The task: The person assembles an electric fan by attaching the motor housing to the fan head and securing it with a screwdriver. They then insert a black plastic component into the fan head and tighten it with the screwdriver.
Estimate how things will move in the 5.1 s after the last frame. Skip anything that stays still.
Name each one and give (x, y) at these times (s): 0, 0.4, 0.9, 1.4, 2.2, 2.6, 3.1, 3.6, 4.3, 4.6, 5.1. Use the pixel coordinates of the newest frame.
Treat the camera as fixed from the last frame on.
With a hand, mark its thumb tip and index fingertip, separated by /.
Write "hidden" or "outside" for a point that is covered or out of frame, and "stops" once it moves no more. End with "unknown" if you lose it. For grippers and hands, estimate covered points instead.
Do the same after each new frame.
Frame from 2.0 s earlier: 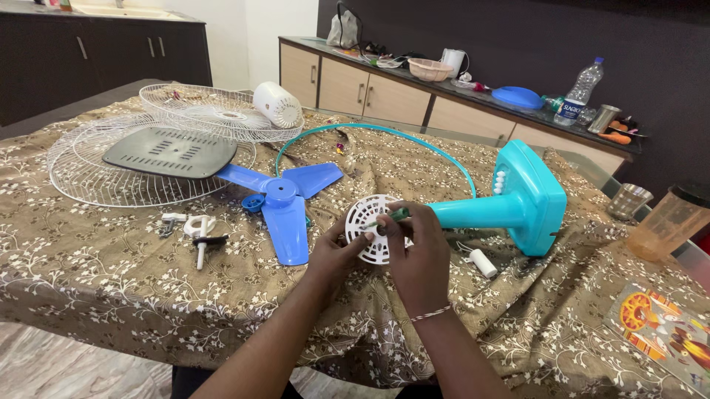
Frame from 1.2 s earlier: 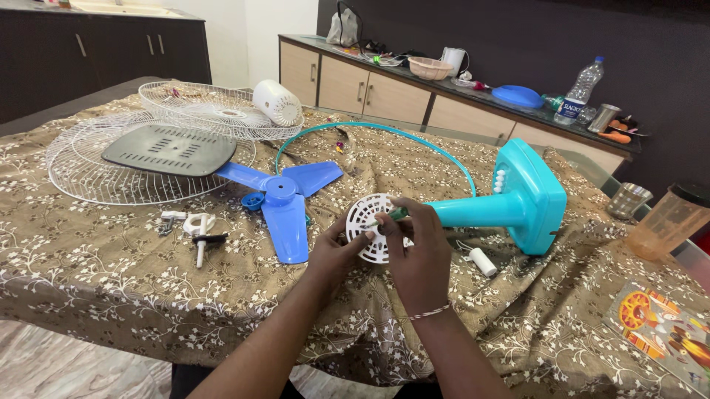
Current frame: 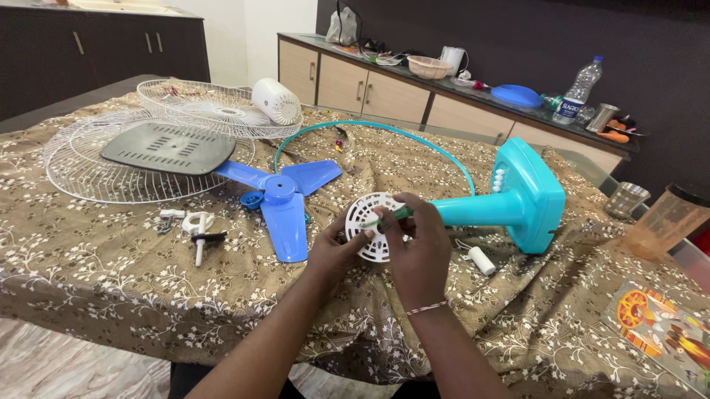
white round slotted fan motor housing: (374, 227) (378, 226) (366, 231) (361, 229) (359, 229) (374, 233) (375, 231) (374, 230) (378, 222) (373, 224) (371, 225)
green-handled screwdriver: (394, 215) (425, 212) hidden hidden (361, 215) (382, 204) (382, 212) (382, 213) (400, 209) (410, 207) (390, 212)
right hand: (378, 213)/(396, 199) (418, 205)/(416, 197) (366, 235)/(373, 229) (365, 226)/(367, 219) (367, 226)/(364, 221) (376, 232)/(378, 218) (370, 232)/(377, 227) (374, 231)/(377, 227) (400, 189)/(393, 189) (389, 208)/(397, 192) (382, 220)/(387, 193)

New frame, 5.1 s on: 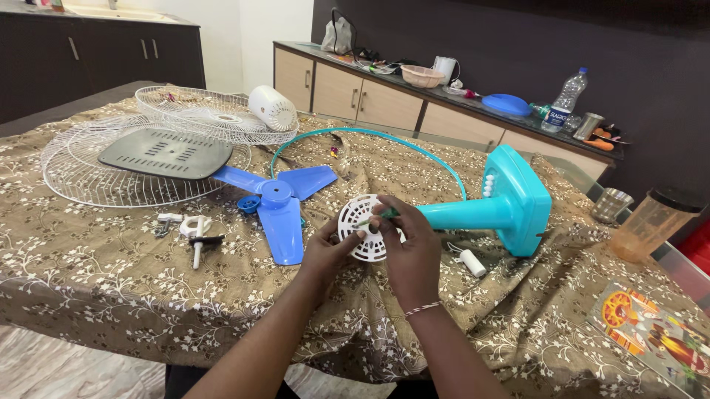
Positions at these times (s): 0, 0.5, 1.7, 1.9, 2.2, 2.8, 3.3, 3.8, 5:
green-handled screwdriver: (384, 214) (384, 211) (384, 214) (381, 216) (371, 216) (370, 213) (368, 212) (366, 211) (391, 229)
right hand: (376, 221)/(381, 195) (377, 215)/(383, 195) (376, 219)/(386, 195) (373, 218)/(382, 186) (370, 223)/(371, 186) (362, 215)/(363, 178) (366, 219)/(361, 188) (357, 213)/(360, 178) (385, 232)/(389, 215)

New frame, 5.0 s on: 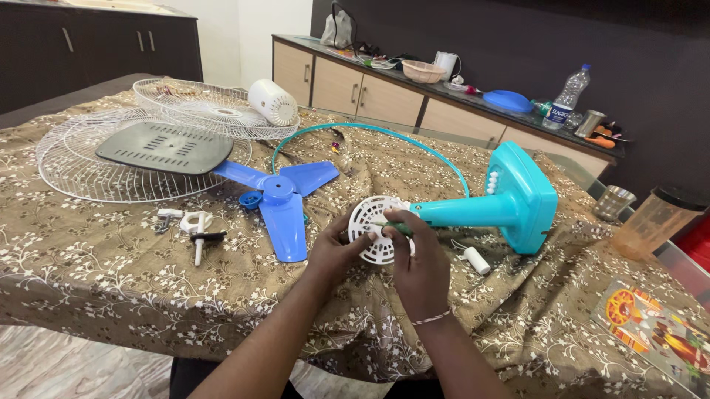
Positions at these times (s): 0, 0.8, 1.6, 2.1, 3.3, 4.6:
white round slotted fan motor housing: (378, 229) (377, 228) (378, 228) (378, 227) (371, 223) (368, 217)
green-handled screwdriver: (397, 227) (395, 228) (395, 232) (388, 232) (379, 223) (368, 221)
right hand: (391, 230)/(395, 213) (390, 232)/(395, 218) (385, 235)/(393, 224) (375, 236)/(383, 223) (370, 233)/(383, 193) (355, 225)/(363, 211)

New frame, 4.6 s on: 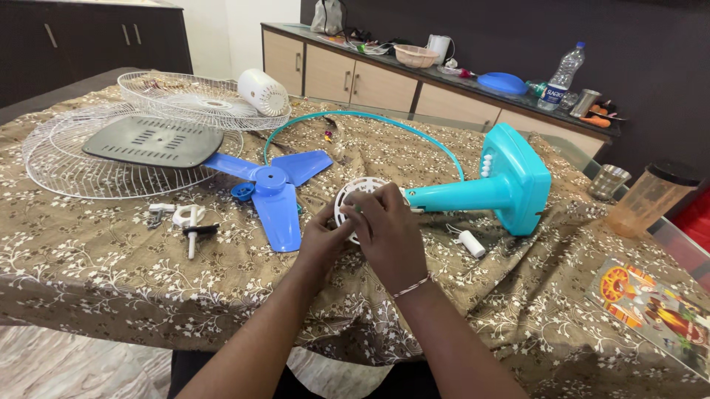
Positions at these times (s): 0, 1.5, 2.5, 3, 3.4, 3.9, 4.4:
white round slotted fan motor housing: (359, 205) (365, 216) (364, 211) (367, 214) (367, 212) (366, 211) (372, 216)
green-handled screwdriver: (357, 208) (369, 209) (377, 211) (381, 212) (438, 218) (421, 252) (414, 237)
right hand: (345, 213)/(352, 198) (377, 212)/(375, 190) (362, 217)/(369, 204) (361, 218)/(382, 209) (434, 214)/(436, 210) (415, 256)/(417, 254) (380, 230)/(378, 225)

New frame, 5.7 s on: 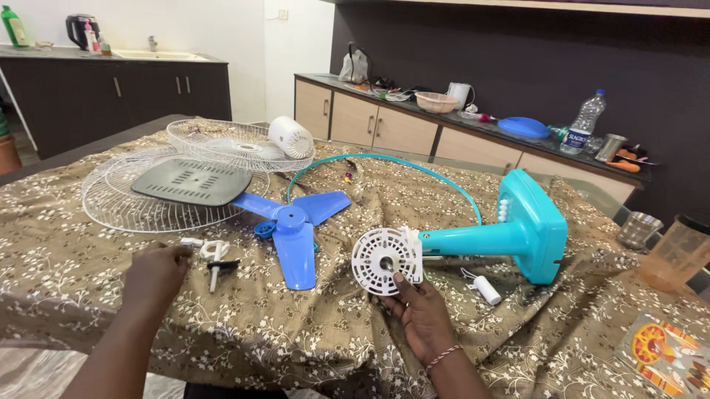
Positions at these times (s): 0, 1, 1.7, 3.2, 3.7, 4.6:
white round slotted fan motor housing: (386, 260) (392, 261) (391, 259) (390, 258) (381, 251) (374, 244)
small metal screw: hidden hidden (270, 217) (382, 271) (363, 272) (369, 268)
left hand: (188, 261)/(187, 252) (241, 226)/(244, 219) (264, 218)/(258, 214) (379, 274)/(381, 269) (371, 268)/(372, 266) (370, 267)/(371, 267)
right hand: (398, 278)/(396, 272) (404, 278)/(401, 274) (402, 275)/(399, 271) (402, 274)/(398, 270) (388, 267)/(391, 260) (377, 273)/(376, 259)

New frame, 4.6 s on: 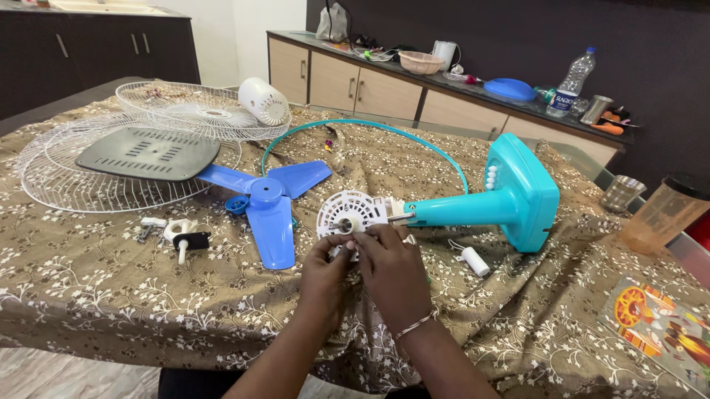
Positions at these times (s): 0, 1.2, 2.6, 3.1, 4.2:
white round slotted fan motor housing: (354, 219) (371, 227) (368, 233) (370, 235) (365, 232)
small metal screw: (349, 245) (365, 251) (390, 236) (384, 239) hidden
left hand: (350, 244)/(351, 244) (359, 248)/(353, 245) (360, 250)/(334, 229) (363, 250)/(344, 231) (356, 249)/(336, 233)
right hand: (357, 251)/(356, 236) (366, 259)/(375, 252) (400, 238)/(398, 232) (389, 248)/(391, 241) (415, 238)/(425, 232)

